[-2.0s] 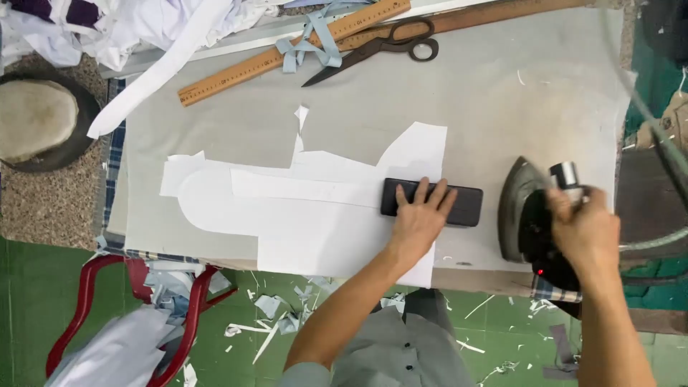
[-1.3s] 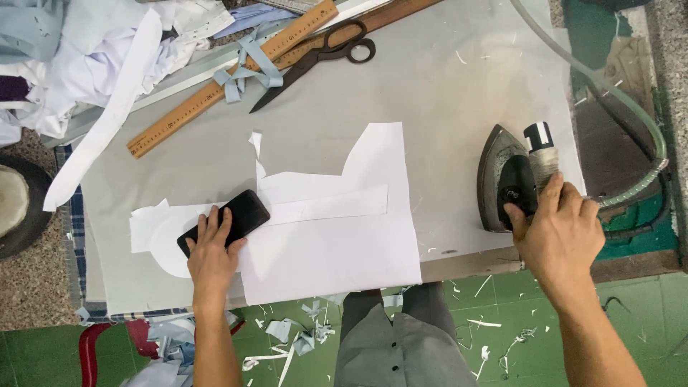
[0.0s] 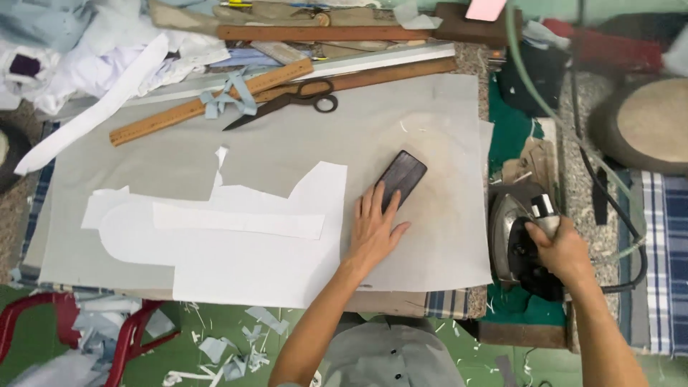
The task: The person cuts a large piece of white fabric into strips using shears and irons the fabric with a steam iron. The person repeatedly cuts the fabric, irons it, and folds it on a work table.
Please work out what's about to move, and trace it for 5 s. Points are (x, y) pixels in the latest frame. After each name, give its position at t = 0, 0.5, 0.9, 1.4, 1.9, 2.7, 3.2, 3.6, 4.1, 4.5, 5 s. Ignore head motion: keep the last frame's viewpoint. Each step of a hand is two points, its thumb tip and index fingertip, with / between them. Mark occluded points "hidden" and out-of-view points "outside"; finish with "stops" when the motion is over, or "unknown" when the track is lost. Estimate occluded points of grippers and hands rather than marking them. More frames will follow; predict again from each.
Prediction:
steam iron: (529, 242) (456, 231) (456, 231) (456, 231) hidden hidden hidden hidden hidden hidden hidden
black rectangular pressing block: (398, 181) (386, 193) (386, 193) (398, 171) (408, 158) stops
large black tailor's shears: (288, 100) (288, 100) (310, 108) (404, 163) (405, 246) (381, 250) (357, 245) (334, 243) (317, 238) (301, 235) (274, 231)
left hand: (408, 222)/(397, 191) (294, 243)/(264, 226) (294, 242)/(261, 225) (406, 214)/(383, 186) (314, 267)/(282, 266) (312, 266)/(281, 266) (313, 268)/(283, 267) (290, 261)/(253, 262) (281, 261)/(247, 261) (284, 261)/(249, 261) (242, 255)/(209, 256)
right hand: (530, 226)/(551, 228) (347, 130)/(321, 112) (338, 121)/(317, 100) (421, 196)/(409, 181) (434, 253)/(431, 246) (406, 261)/(409, 263) (379, 260)/(389, 260) (354, 253)/(365, 258) (334, 248)/(347, 254) (318, 248)/(336, 251) (290, 243)/(308, 245)

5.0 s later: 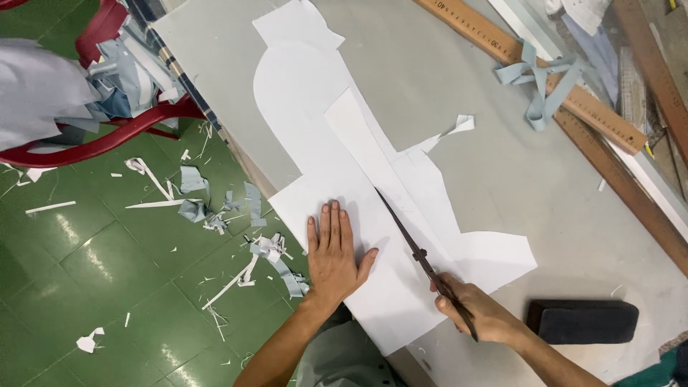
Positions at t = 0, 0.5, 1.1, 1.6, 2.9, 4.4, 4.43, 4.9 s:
large black tailor's shears: (419, 255) (406, 230) (391, 206) (425, 236) (362, 174) (277, 135) (276, 134) (296, 138)
left hand: (376, 248)/(343, 210) (377, 248)/(345, 210) (375, 247)/(346, 209) (376, 248)/(348, 209) (374, 248)/(346, 210) (271, 92)/(289, 55) (271, 92)/(288, 54) (276, 95)/(291, 58)
right hand: (435, 298)/(431, 297) (423, 268)/(417, 272) (408, 241)/(404, 249) (451, 270)/(439, 280) (373, 207)/(377, 219) (237, 152)/(230, 167) (238, 153)/(230, 167) (276, 163)/(249, 177)

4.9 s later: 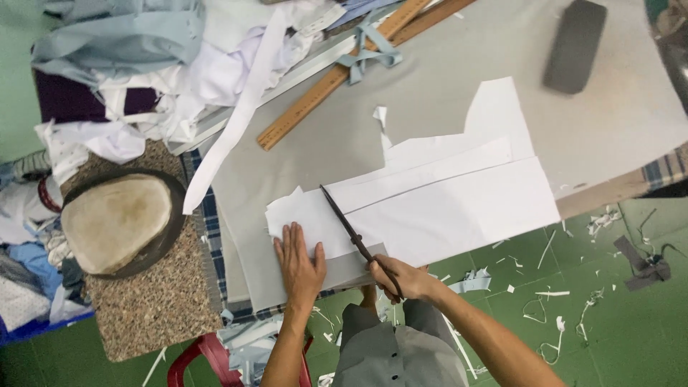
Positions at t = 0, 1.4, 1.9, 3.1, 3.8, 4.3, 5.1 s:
large black tailor's shears: (357, 240) (539, 194) (541, 186) (580, 102) (550, 103) (530, 117) (477, 137)
left hand: (321, 245)/(300, 226) (509, 154)/(512, 152) (510, 154)/(513, 151) (561, 151)/(517, 154) (555, 147)/(511, 151) (553, 148)/(510, 152) (545, 148)/(508, 152)
right hand: (371, 259)/(375, 283) (560, 218)/(526, 230) (557, 209)/(532, 223) (636, 91)/(626, 106) (602, 88)/(585, 102) (577, 109)/(563, 116) (518, 138)/(517, 138)

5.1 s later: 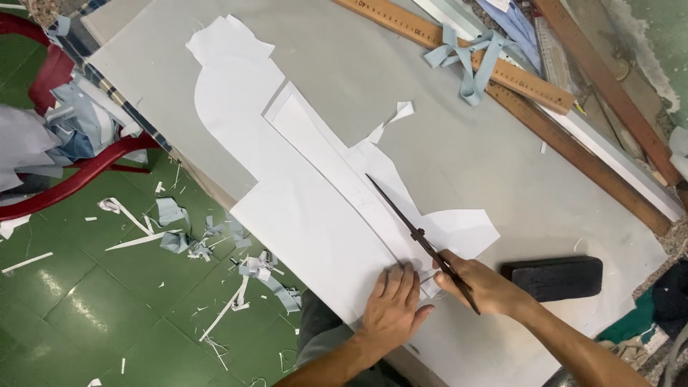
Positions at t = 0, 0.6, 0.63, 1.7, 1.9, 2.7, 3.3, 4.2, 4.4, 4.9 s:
large black tailor's shears: (418, 234) (388, 207) (385, 205) (530, 228) (524, 224) (469, 140) stops
irregular white fabric offcut: (430, 220) (430, 220) (430, 220) (425, 202) (357, 89) hidden hidden hidden hidden hidden
left hand: (434, 306)/(415, 273) (416, 300)/(410, 273) (416, 300)/(410, 272) (438, 204)/(431, 173) (324, 109)/(303, 60) (290, 110)/(283, 102) outside (339, 257)/(343, 225) (390, 274)/(401, 245) (538, 303)/(562, 278)
right hand: (433, 276)/(433, 275) (396, 245)/(401, 244) (392, 242)/(399, 241) (530, 255)/(498, 259) (505, 253)/(512, 254) (406, 229)/(428, 217) (431, 285)/(461, 274) (423, 348)/(454, 334) outside outside

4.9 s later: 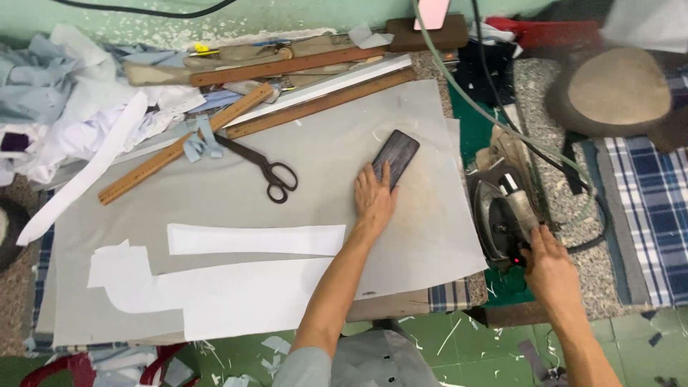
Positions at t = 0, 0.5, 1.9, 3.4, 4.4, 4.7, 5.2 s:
steam iron: (507, 218) (512, 215) (215, 226) (168, 197) (288, 234) (310, 235) (312, 233)
black rectangular pressing block: (391, 161) (251, 247) (298, 247) (236, 243) (195, 245) (214, 244) (145, 240)
left hand: (397, 187)/(385, 162) (257, 269)/(246, 249) (312, 254)/(298, 239) (243, 257)/(236, 230) (194, 265)/(205, 228) (211, 266)/(224, 230) (147, 258)/(152, 223)
right hand: (525, 253)/(536, 229) (491, 203)/(515, 190) (155, 247)/(168, 226) (119, 226)/(117, 204) (247, 246)/(264, 232) (273, 246)/(289, 233) (269, 247)/(289, 230)

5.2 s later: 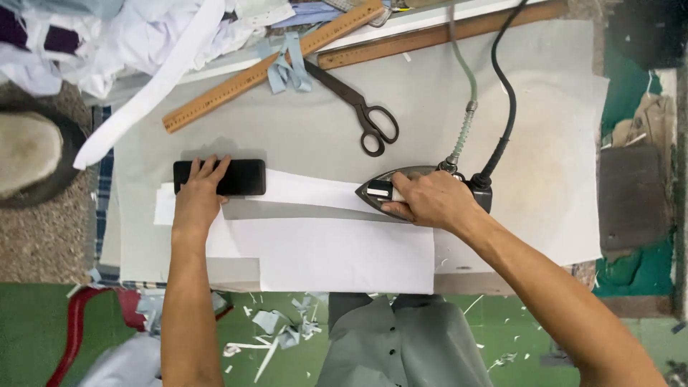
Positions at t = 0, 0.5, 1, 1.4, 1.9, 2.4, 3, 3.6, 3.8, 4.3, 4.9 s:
steam iron: (421, 193) (435, 198) (634, 218) (645, 198) (626, 200) stops
black rectangular pressing block: (219, 177) (280, 185) (449, 194) (475, 160) stops
large white fabric piece: (306, 249) (306, 249) (306, 249) (306, 249) (306, 249) (306, 251) (302, 253) (298, 250) (298, 250) (301, 250) (301, 263)
white collar strip with square ends: (317, 191) (317, 191) (317, 191) (317, 191) (317, 191) (317, 191) (344, 197) (277, 157) (167, 130) (173, 134) (173, 134)
long curved white collar band: (156, 86) (156, 86) (156, 86) (156, 86) (156, 86) (156, 86) (156, 86) (156, 86) (156, 86) (148, 91) (209, 210)
left hand: (222, 199)/(228, 159) (286, 207)/(293, 169) (457, 214)/(469, 186) (465, 198)/(460, 168) (382, 133)/(376, 99) (237, 226)/(231, 216) (285, 232)/(276, 222) (209, 188)/(195, 167) (124, 177)/(119, 172) (154, 105)/(145, 95) (247, 208)/(246, 195)
right hand: (385, 207)/(404, 189) (404, 210)/(421, 188) (662, 196)/(677, 211) (647, 212)/outside (441, 237)/(459, 215) (402, 252)/(419, 231) (381, 247)/(388, 224) (340, 214)/(351, 184) (309, 207)/(317, 181) (358, 242)/(375, 223) (374, 237)/(383, 208)

